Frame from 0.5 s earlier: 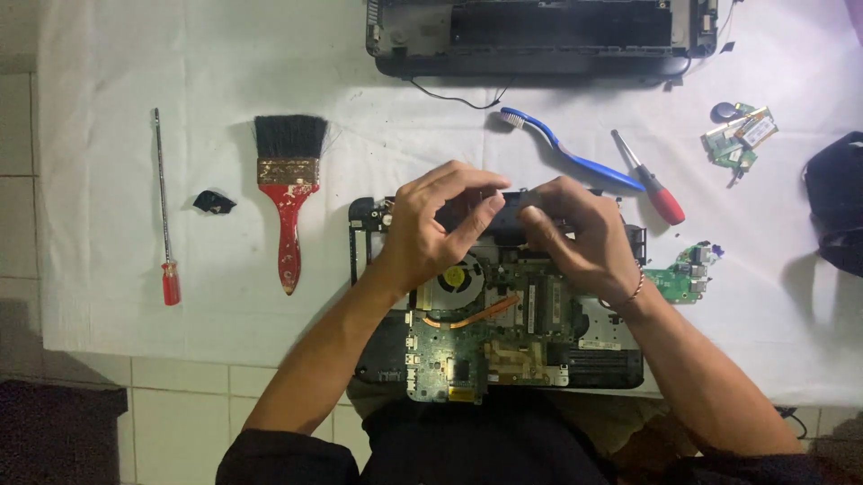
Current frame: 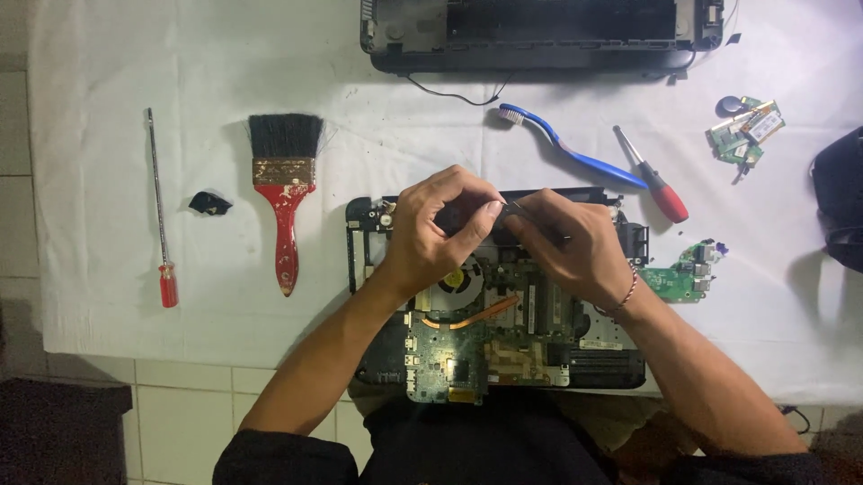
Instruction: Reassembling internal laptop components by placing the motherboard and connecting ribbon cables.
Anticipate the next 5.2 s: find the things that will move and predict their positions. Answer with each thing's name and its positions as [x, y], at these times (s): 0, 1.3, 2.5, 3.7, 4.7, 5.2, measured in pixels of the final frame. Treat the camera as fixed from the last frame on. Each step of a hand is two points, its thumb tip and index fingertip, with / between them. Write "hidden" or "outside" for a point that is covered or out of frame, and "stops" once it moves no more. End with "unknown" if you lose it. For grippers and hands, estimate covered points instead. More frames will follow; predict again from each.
short screwdriver with red and grey handle: [654, 179] [662, 157] [590, 153] [582, 154] [534, 151] [516, 145]
small silver metal strip: [514, 207] [478, 191] [487, 159] [500, 169] stops
left hand: [496, 200]/[503, 203] [480, 178]/[490, 148] [486, 163]/[472, 152] [505, 156]/[498, 155] [504, 157]/[486, 158] [500, 156]/[484, 159]
right hand: [515, 220]/[512, 220] [654, 176]/[667, 163] [596, 146]/[592, 138] [586, 147]/[588, 144] [547, 156]/[542, 151] [533, 162]/[525, 159]

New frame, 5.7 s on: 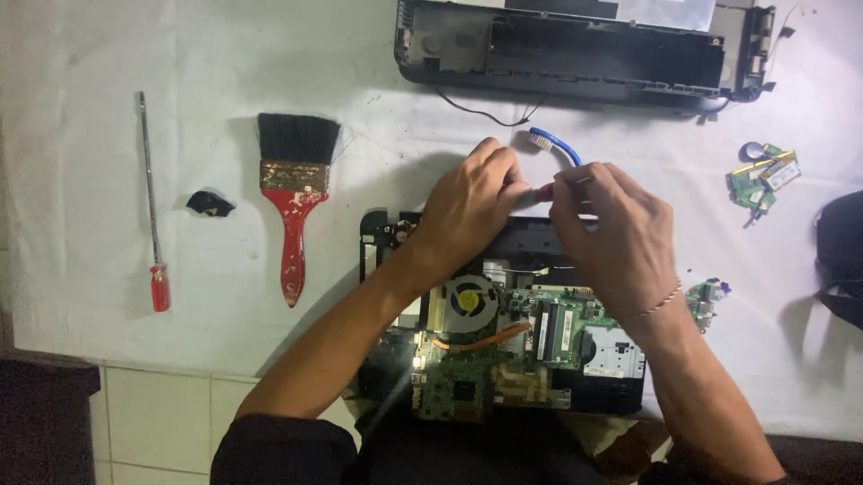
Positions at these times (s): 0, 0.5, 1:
short screwdriver with red and grey handle: [556, 191] [610, 187] [568, 194]
right hand: [560, 184]/[559, 186] [618, 157]/[578, 189] [570, 184]/[562, 187]

